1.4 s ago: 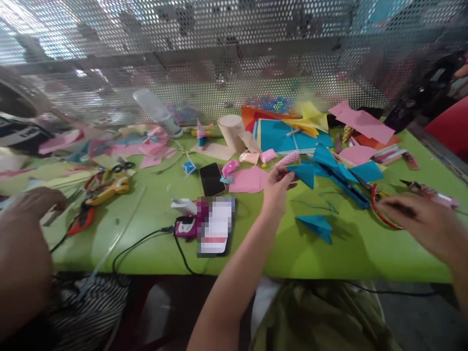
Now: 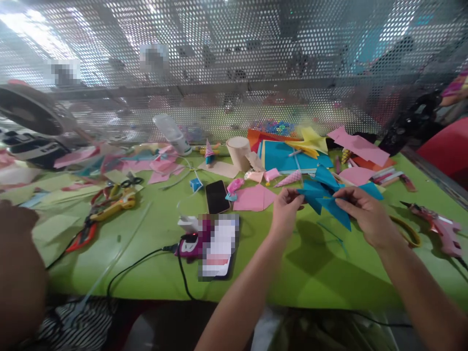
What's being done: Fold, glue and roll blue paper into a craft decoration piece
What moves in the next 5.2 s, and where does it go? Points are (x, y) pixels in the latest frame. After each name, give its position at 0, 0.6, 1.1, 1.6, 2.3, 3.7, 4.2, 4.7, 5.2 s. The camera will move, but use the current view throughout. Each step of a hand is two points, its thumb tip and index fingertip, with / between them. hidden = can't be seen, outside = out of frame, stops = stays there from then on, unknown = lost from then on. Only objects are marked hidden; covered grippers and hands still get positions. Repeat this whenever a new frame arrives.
folded blue paper piece: (336, 209) (333, 201) (325, 204) (324, 204) (348, 198) (327, 206) stops
left hand: (305, 195)/(300, 195) (307, 196)/(301, 195) (309, 199)/(304, 198) (312, 200)/(307, 198) (310, 196)/(302, 197) (314, 201)/(313, 198) (318, 201)/(314, 196) stops
right hand: (333, 199)/(334, 197) (336, 197)/(339, 191) (328, 200)/(330, 194) (326, 201)/(331, 195) (350, 193)/(346, 191) (331, 200)/(332, 197) (331, 200)/(332, 197) (332, 200)/(338, 198) (334, 199)/(332, 194)

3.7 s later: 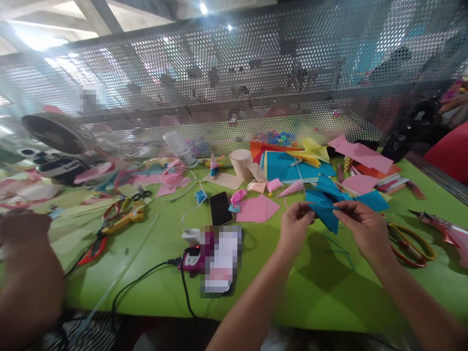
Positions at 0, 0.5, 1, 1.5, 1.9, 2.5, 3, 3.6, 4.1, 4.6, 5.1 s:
folded blue paper piece: (315, 202) (316, 200) (321, 210) (321, 209) (321, 209) (322, 212) (323, 215) stops
folded blue paper piece: (329, 216) (330, 216) (331, 218) (331, 217) (331, 217) (332, 220) (331, 224) stops
left hand: (316, 211)/(314, 208) (320, 212)/(315, 207) (322, 208)/(314, 208) (321, 209)/(315, 208) (323, 210)/(316, 208) (322, 210)/(315, 209) (324, 214)/(318, 211) (327, 213)/(319, 211) (326, 212)/(319, 213) (322, 209)/(315, 209) (326, 212)/(318, 211)
right hand: (333, 210)/(334, 207) (334, 210)/(335, 207) (335, 210)/(341, 207) (336, 210)/(334, 204) (335, 210)/(335, 210) (335, 209)/(336, 212) (327, 212)/(328, 212) (329, 213)/(330, 214) stops

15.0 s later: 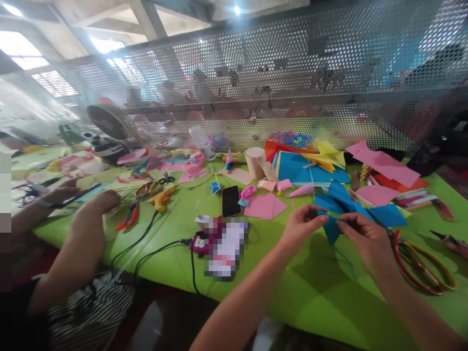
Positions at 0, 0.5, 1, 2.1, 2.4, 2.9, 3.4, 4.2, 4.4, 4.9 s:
left hand: (331, 217)/(324, 215) (333, 220)/(324, 220) (334, 220)/(325, 222) (330, 217)/(324, 215) (328, 214)/(319, 211) (312, 201)/(311, 206) (315, 203)/(309, 207) (330, 217)/(324, 215) (334, 221)/(325, 219) (332, 219)/(321, 220)

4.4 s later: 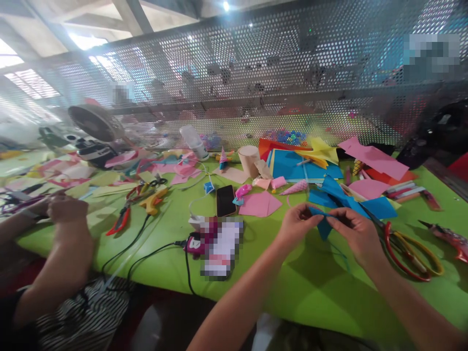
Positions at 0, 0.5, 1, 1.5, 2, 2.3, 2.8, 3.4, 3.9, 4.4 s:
left hand: (327, 215)/(318, 214) (325, 213)/(315, 216) (326, 214)/(315, 217) (324, 213)/(316, 214) (324, 213)/(317, 216) (319, 208)/(310, 209) (314, 204)/(309, 207) (314, 203)/(307, 207) (324, 212)/(314, 213) (326, 215)/(316, 216)

